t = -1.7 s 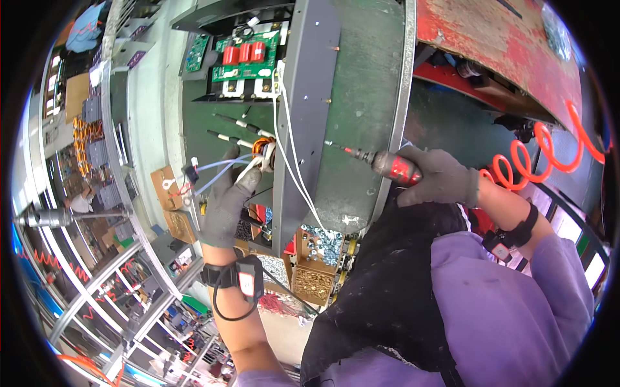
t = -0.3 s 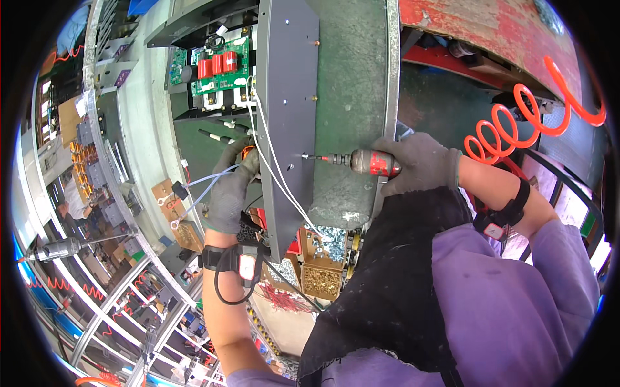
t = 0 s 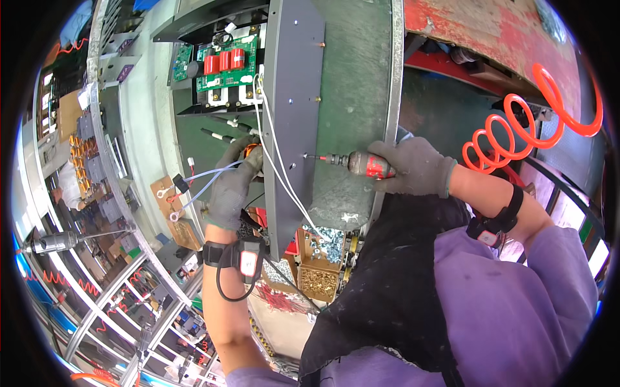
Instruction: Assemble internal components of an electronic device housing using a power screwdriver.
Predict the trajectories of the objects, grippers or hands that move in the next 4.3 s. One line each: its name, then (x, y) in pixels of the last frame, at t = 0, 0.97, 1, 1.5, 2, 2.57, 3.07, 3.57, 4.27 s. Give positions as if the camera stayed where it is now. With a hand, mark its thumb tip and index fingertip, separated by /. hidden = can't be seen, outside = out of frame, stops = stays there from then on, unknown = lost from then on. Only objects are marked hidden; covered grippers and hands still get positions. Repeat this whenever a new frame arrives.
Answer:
red pneumatic screwdriver: (370, 165) (466, 3) outside hidden hidden hidden hidden outside outside
dark grey metal device housing: (271, 116) (293, 110) (293, 111) (263, 107) (254, 94) (276, 74) (279, 81) (288, 86) (287, 91)
silver pneumatic wrench with long socket: (58, 242) (58, 242) (58, 242) (58, 242) (58, 242) (58, 242) hidden hidden (358, 74)
left hand: (258, 151)/(255, 139) (255, 231)/(253, 217) (257, 231)/(258, 218) (269, 231)/(271, 222) (297, 210)/(289, 203) (321, 173)/(320, 176) (320, 175)/(313, 176) (310, 184)/(308, 184) (305, 184)/(309, 184)
right hand: (383, 187)/(380, 156) (458, 6)/outside outside (190, 10)/(192, 3) outside (55, 159)/(43, 154) (52, 267)/(56, 262) unknown

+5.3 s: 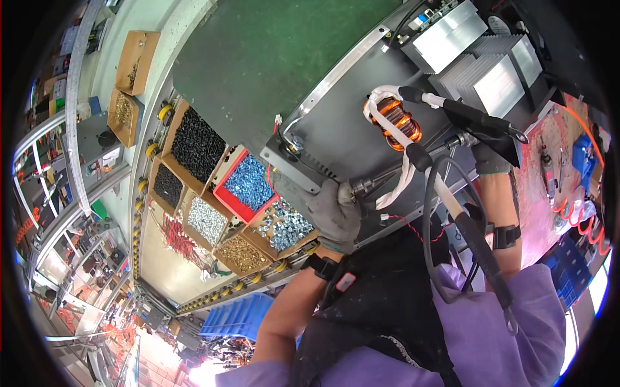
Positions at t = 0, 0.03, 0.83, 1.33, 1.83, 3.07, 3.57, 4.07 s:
dark grey metal device housing: (417, 102) (416, 102) (412, 88) (425, 72) (434, 74) (415, 70) (418, 65) (426, 56)
left hand: (350, 180)/(339, 182) (350, 180)/(339, 182) (347, 179)/(339, 179) (370, 193)/(340, 164) (363, 198)/(341, 167) (244, 194)/(231, 159) (290, 220)/(293, 214) (286, 211)/(278, 206)
right hand: (492, 119)/(488, 115) (494, 121)/(489, 116) (495, 97)/(487, 92) unknown

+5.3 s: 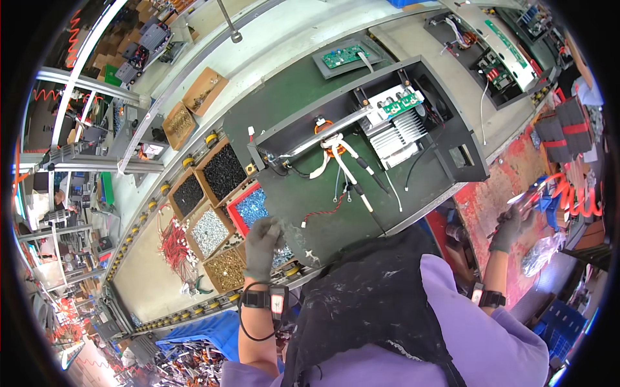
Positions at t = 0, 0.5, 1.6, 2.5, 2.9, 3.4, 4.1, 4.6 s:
red pneumatic screwdriver: (518, 206) (499, 148) (451, 93) (401, 70) (400, 70) (420, 59) (479, 112) (460, 112)
left hand: (276, 227)/(277, 226) (366, 165)/(372, 158) (376, 133)/(380, 133) (367, 123)/(356, 119) (365, 126)/(358, 117) (267, 239)/(265, 236) (259, 210)/(252, 208) (235, 245)/(232, 245)
right hand: (516, 203)/(529, 203) (499, 153)/(484, 100) (427, 102)/(430, 74) (364, 83)/(361, 70) (374, 74)/(372, 61) (409, 59)/(395, 45) (503, 93)/(479, 64) (484, 88)/(459, 61)

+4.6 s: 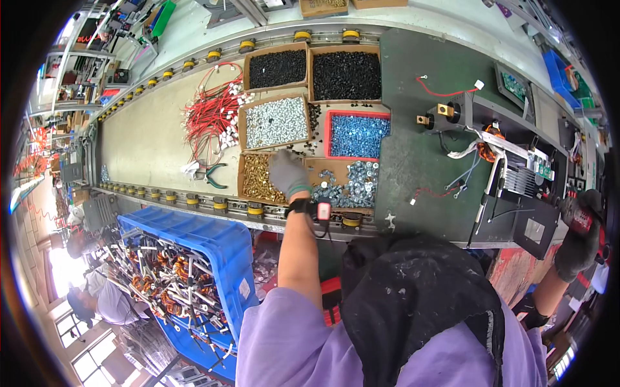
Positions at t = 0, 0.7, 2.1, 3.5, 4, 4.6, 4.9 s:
red pneumatic screwdriver: (578, 221) hidden (581, 276) (590, 248) (588, 254) (580, 227) (575, 221)
red wire with ring terminal and white connector: (446, 95) (446, 95) (446, 95) (473, 62) (469, 203) (440, 179) (442, 177)
left hand: (298, 155)/(294, 153) (320, 9)/(319, 6) (512, 193)/(513, 208) (467, 30)/(458, 27) (489, 213)/(486, 212) (488, 196)/(488, 185) (489, 195)/(491, 184)
right hand: (597, 226)/(596, 199) (581, 308)/(586, 288) (591, 285)/(591, 253) unknown

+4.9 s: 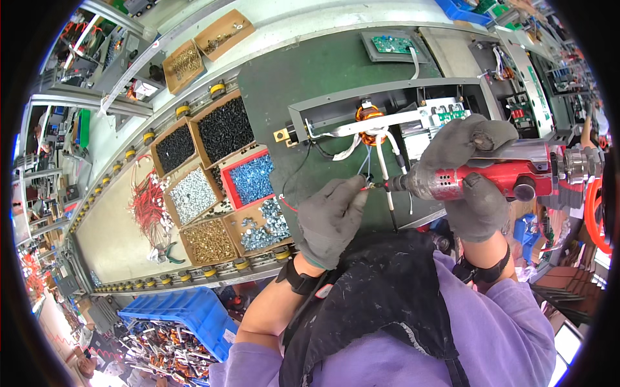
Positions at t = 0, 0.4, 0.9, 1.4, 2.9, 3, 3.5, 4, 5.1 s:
red pneumatic screwdriver: (484, 179) (445, 136) (407, 99) (394, 97) (490, 224) (490, 225) (492, 229) (495, 236) hidden
dark grey metal device housing: (397, 121) (397, 121) (397, 121) (397, 121) (437, 138) (437, 133) (419, 132) (423, 130) (416, 130)
red wire with ring terminal and white connector: (291, 207) (296, 203) (303, 199) (303, 201) (330, 180) stops
left hand: (364, 193)/(362, 180) (358, 167)/(353, 157) (354, 148)/(353, 143) (349, 147)/(351, 145) (324, 183)/(291, 144) (327, 179)/(292, 143) (339, 167)/(310, 133) (336, 167)/(311, 134) (327, 167)/(307, 132)
right hand: (461, 183)/(468, 126) (402, 136)/(410, 93) (361, 102)/(366, 75) (349, 107)/(348, 81) (487, 222)/(497, 214) (493, 204)/(502, 193) unknown

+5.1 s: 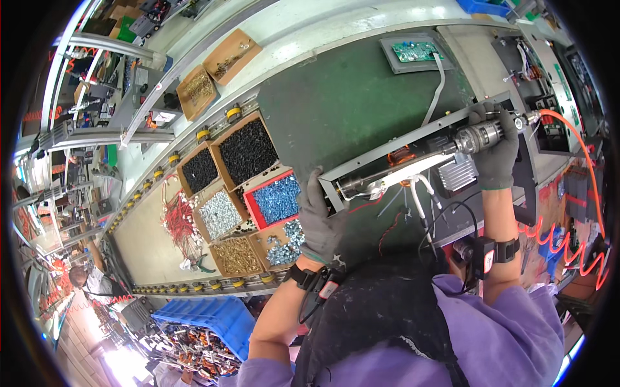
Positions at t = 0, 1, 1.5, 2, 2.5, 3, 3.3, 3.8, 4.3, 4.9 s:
red pneumatic screwdriver: hidden hidden hidden hidden (510, 251) (507, 261) (503, 272) (485, 314) (517, 337) hidden
dark grey metal device housing: (431, 160) (439, 172) (440, 162) stops
silver pneumatic wrench with long socket: (475, 137) hidden hidden outside stops
left hand: (340, 199)/(316, 168) (336, 195)/(307, 164) (250, 250)/(241, 245) (248, 260)/(249, 260) (241, 247)/(250, 238) (383, 250)/(384, 240) (379, 241)/(384, 233) (419, 262)/(424, 266) (449, 246)/(456, 261) (491, 210)/(486, 222)

